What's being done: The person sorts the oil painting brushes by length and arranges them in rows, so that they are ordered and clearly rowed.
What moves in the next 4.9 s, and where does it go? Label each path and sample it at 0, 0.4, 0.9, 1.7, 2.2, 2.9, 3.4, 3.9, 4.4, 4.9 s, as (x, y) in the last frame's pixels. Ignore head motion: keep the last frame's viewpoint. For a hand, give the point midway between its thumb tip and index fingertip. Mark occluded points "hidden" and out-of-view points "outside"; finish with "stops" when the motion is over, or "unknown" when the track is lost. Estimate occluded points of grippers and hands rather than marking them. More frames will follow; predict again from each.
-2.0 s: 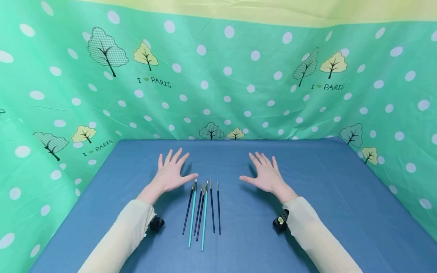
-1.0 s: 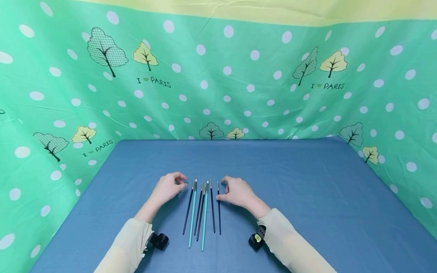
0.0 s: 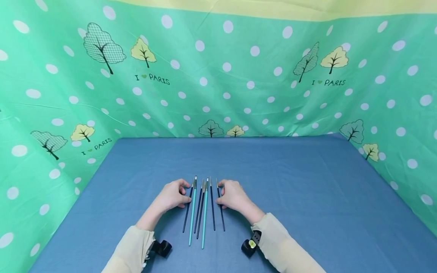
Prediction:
short dark paintbrush: (221, 205) (221, 204) (222, 203) (226, 189) (230, 176) (228, 164) (228, 160) stops
right hand: (214, 193) (215, 193) (215, 191) (222, 179) (227, 167) (226, 156) (225, 152) (224, 151) (223, 151) (226, 156)

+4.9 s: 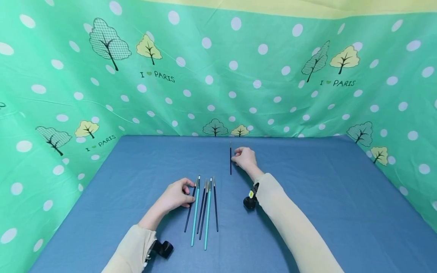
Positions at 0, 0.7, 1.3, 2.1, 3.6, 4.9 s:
short dark paintbrush: (216, 205) (216, 205) (216, 205) (221, 204) (230, 178) (236, 160)
right hand: (230, 156) (223, 175) (211, 191) (212, 193) (224, 168) (234, 151)

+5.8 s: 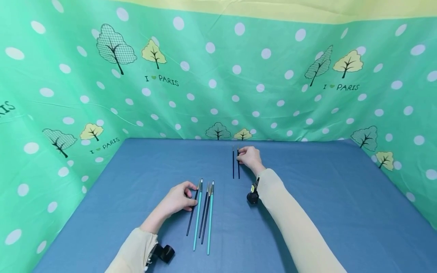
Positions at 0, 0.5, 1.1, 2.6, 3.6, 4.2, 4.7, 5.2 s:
long teal paintbrush: (210, 218) (210, 218) (210, 218) (211, 217) (212, 217) (214, 216) (214, 216) (222, 216)
right hand: (235, 155) (236, 155) (228, 163) (208, 200) (207, 201) (209, 200) (209, 200) (218, 200)

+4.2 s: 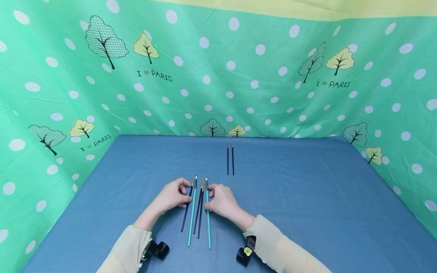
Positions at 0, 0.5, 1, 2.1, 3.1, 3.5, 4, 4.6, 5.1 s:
long teal paintbrush: (208, 212) (209, 212) (216, 212) (231, 213) stops
right hand: (204, 197) (204, 197) (212, 197) (227, 197) (226, 196) (222, 191) (203, 198) (197, 201) (200, 201)

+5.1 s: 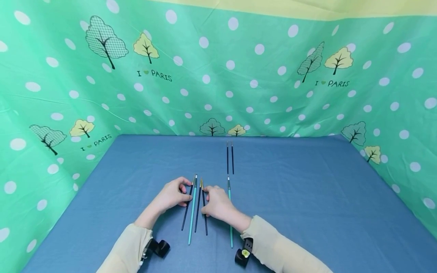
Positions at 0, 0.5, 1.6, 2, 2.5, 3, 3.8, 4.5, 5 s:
dark paintbrush with gold ferrule: (204, 207) (206, 205) (229, 173) (236, 164) (237, 159) stops
right hand: (200, 200) (201, 199) (226, 168) (233, 160) (235, 155) (235, 155) (236, 156) (221, 165) (204, 182)

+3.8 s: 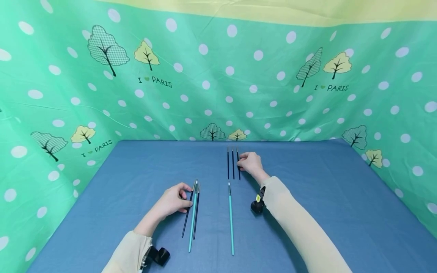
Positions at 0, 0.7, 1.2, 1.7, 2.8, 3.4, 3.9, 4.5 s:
thin dark paintbrush: (197, 212) (197, 212) (197, 212) (196, 212) (200, 209) (205, 207) (206, 206) (218, 197)
right hand: (236, 160) (221, 170) (204, 187) (193, 200) (197, 199) (198, 199) (199, 199) (211, 189)

